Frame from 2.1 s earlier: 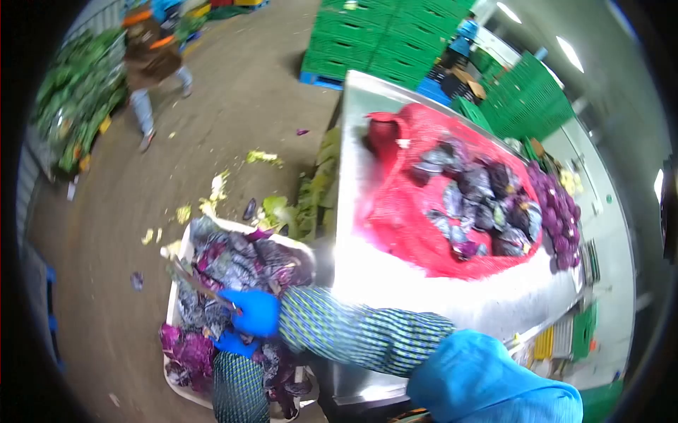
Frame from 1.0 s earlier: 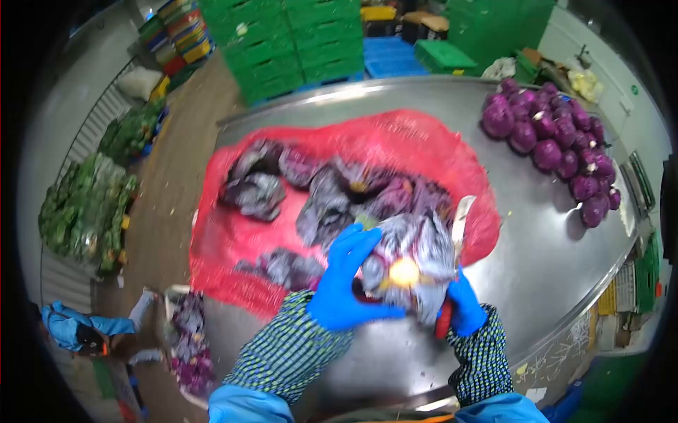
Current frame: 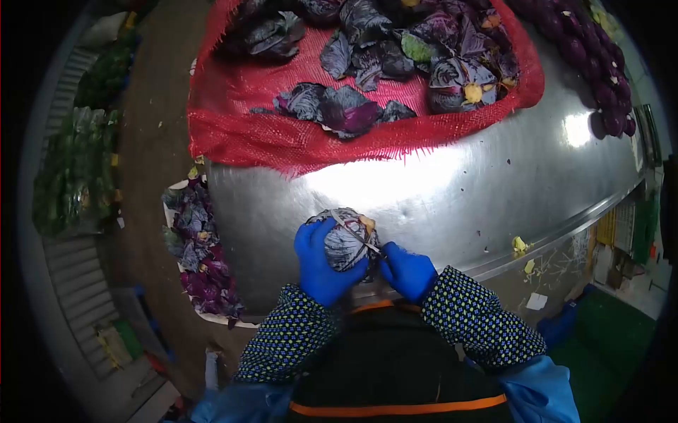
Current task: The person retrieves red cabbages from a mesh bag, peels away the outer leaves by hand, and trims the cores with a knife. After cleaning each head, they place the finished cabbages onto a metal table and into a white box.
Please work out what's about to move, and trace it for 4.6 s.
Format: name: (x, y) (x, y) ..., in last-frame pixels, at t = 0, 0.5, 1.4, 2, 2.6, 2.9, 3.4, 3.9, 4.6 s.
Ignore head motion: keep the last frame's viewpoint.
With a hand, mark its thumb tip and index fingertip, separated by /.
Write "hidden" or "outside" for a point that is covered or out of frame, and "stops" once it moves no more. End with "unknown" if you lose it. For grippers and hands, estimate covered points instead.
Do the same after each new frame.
curved knife with red handle: (360, 238) (378, 221) (332, 235) (341, 223) (352, 231) (350, 236) (336, 232) (365, 248) (363, 229)
red cabbage: (344, 241) (324, 239) (338, 258) (329, 279) (334, 256) (331, 254) (326, 272) (332, 284) (344, 285)
large grey-blue cabbage leaf: hidden hidden (338, 214) (324, 212) (374, 193) stops
left hand: (358, 260)/(332, 221) (325, 252)/(303, 216) (355, 281)/(316, 237) (347, 310)/(329, 273) (349, 281)/(299, 237) (349, 276)/(301, 229) (338, 286)/(304, 250) (322, 288)/(307, 267) (280, 272)/(267, 252)
right hand: (381, 263)/(385, 251) (375, 244)/(379, 232) (358, 253)/(349, 232) (348, 238)/(356, 219) (370, 264)/(370, 238) (364, 264)/(360, 238) (347, 253)/(352, 235) (351, 270)/(353, 256) (357, 261)/(356, 249)

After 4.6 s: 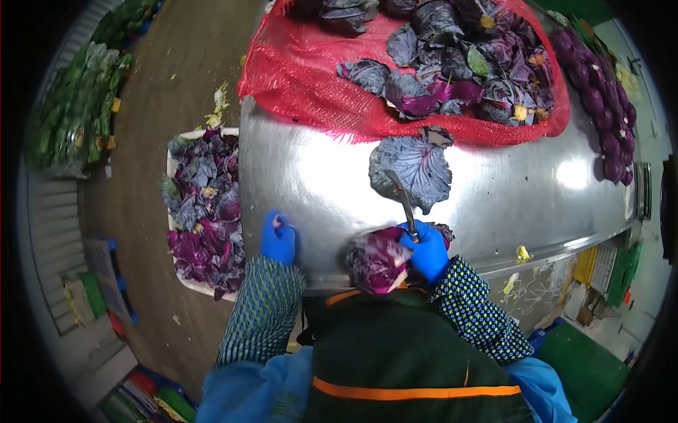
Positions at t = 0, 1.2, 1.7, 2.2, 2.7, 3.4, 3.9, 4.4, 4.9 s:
curved knife with red handle: (407, 208) (390, 235) (421, 196) (413, 214) (405, 206) (400, 220) (366, 194) (381, 224) (398, 192)
red cabbage: (377, 261) (365, 247) (369, 248) (375, 248) (367, 246) (366, 246) (377, 247) stops
left hand: (321, 236)/(311, 212) (391, 271)/(361, 217) (385, 276)/(359, 217) (373, 269)/(361, 223) (332, 225)/(321, 202) (366, 272)/(353, 224) (376, 275)/(352, 216) (379, 280)/(366, 219) (377, 284)/(363, 222)
right hand: (397, 238)/(395, 227) (414, 267)/(407, 241) (411, 221)/(412, 209) (402, 238)/(401, 231) (400, 244)/(401, 232) (398, 226)/(401, 201) (382, 220)/(383, 210) (388, 240)/(379, 217) (394, 223)/(393, 206)

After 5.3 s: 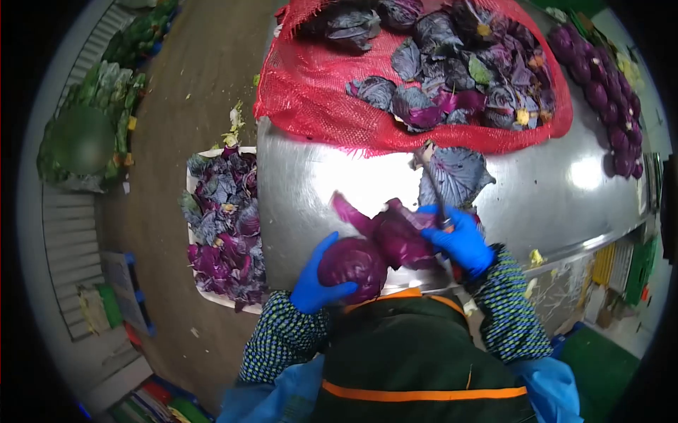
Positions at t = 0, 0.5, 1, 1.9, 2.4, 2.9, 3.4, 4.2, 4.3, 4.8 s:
curved knife with red handle: (438, 199) (376, 157) (441, 173) (578, 181) (561, 121) (463, 200) hidden hidden hidden (436, 158)
red cabbage: (352, 270) (341, 236) (330, 235) (622, 162) stops
red cabbage: (511, 109) (511, 109) (511, 109) (511, 109) (522, 116) (396, 216) (404, 207) (419, 220) (418, 215) (431, 228)
left hand: (360, 289)/(335, 235) (365, 280)/(334, 203) (335, 274)/(342, 198) (506, 114)/(495, 104) (514, 142)/(488, 88) (404, 248)/(379, 192) (406, 234)/(382, 179) (416, 252)/(399, 191) (421, 247)/(387, 188) (435, 262)/(405, 208)
right hand: (424, 229)/(421, 211) (377, 239)/(381, 163) (414, 238)/(406, 166) (573, 168)/(565, 158) (553, 125)/(538, 110) (460, 228)/(464, 199) (424, 238)/(431, 232) (452, 215)/(455, 192) (449, 217)/(451, 195) (450, 173)/(447, 163)

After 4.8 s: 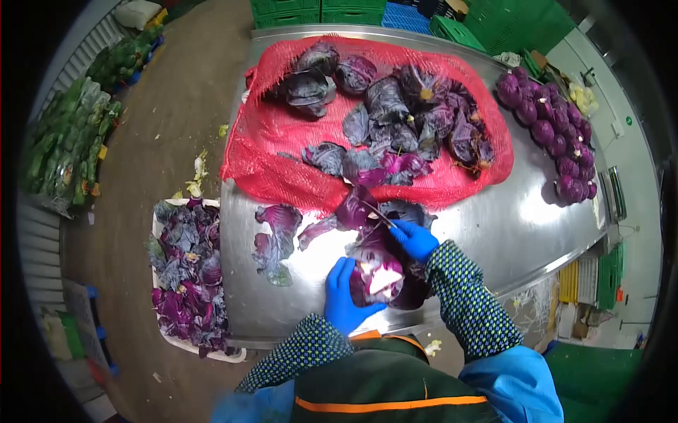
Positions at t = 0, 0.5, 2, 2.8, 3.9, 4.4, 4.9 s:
curved knife with red handle: (379, 216) (423, 238) (393, 269) (389, 235) (385, 256) (395, 256) (419, 213)
red cabbage: (375, 277) (375, 290) (357, 291) (376, 280) (356, 299) (361, 286) (372, 287)
left hand: (381, 306)/(350, 262) (380, 317)/(374, 275) (321, 260)/(318, 251) (387, 291)/(365, 252) (352, 292)/(338, 253) (339, 271)/(336, 257) (365, 313)/(376, 267)
right hand: (391, 229)/(390, 219) (420, 259)/(423, 238) (378, 300)/(386, 275) (396, 255)/(391, 247) (373, 284)/(373, 278) (376, 286)/(384, 261) (409, 237)/(415, 229)

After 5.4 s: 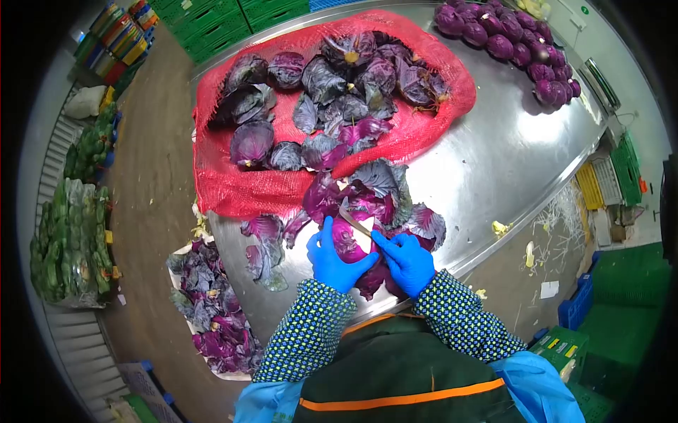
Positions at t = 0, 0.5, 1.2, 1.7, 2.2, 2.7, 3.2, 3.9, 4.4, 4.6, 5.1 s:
curved knife with red handle: (360, 226) (389, 178) (353, 228) (360, 207) (420, 182) (310, 222) (384, 208) (379, 249) (369, 223) (366, 214) (351, 267)
red cabbage: (351, 240) (352, 266) (352, 283) (320, 294) (269, 268) (244, 267) (274, 290) (356, 273) (352, 274) (338, 283) (329, 297)
large purple cabbage leaf: hidden hidden (365, 239) (369, 244) (392, 179) (385, 167) stops
left hand: (373, 259)/(323, 219) (368, 292)/(322, 256) (365, 304)/(320, 261) (328, 315)/(290, 272) (235, 293)/(246, 264) (256, 297)/(205, 274) (253, 337)/(215, 259) (372, 295)/(344, 251) (365, 291)/(327, 251) (354, 304)/(312, 264) (328, 309)/(304, 279)
right hand: (386, 254)/(374, 234) (378, 199)/(390, 204) (346, 252)/(355, 232) (344, 247)/(353, 237) (390, 183)/(402, 161) (299, 279)/(297, 241) (365, 208)/(361, 184) (391, 280)/(387, 252) (378, 246)/(377, 219) (362, 245)/(370, 234) (346, 290)/(347, 279)

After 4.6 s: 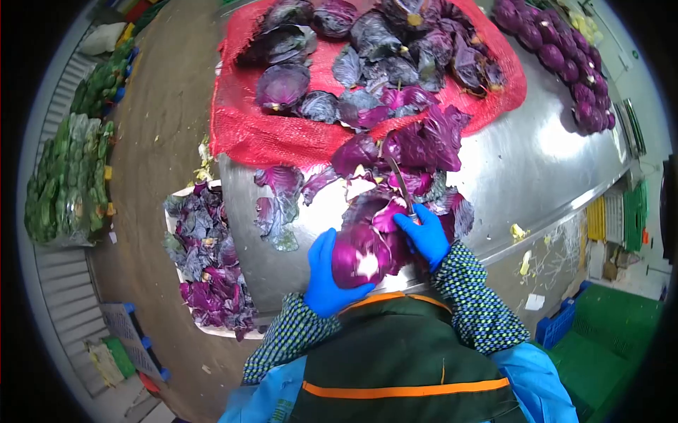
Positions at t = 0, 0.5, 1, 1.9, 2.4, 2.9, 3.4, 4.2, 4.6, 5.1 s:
curved knife with red handle: (402, 187) (375, 242) (381, 250) (375, 209) (378, 264) (414, 238) (413, 197) (506, 236) (495, 85) (466, 49)
red cabbage: (360, 258) (334, 276) (335, 279) (333, 281) (326, 275) (328, 278) (271, 289) (523, 179) (585, 68) (585, 68)
red cabbage: (411, 13) (411, 13) (411, 13) (411, 13) (411, 13) (411, 13) (411, 13) (411, 13) (408, 16) (419, 50)
left hand: (372, 283)/(336, 232) (344, 284)/(320, 246) (296, 231)/(296, 220) (358, 297)/(332, 250) (337, 280)/(305, 254) (358, 291)/(300, 246) (321, 297)/(252, 247) (411, 222)/(408, 194) (404, 14)/outside (423, 80)/(399, 13)
right hand: (392, 220)/(399, 210) (367, 266)/(367, 253) (372, 273)/(373, 255) (371, 234)/(375, 230) (354, 277)/(357, 251) (394, 242)/(395, 229) (408, 236)/(411, 233) (531, 214)/(513, 199) (481, 81)/(472, 79) (459, 49)/(432, 50)

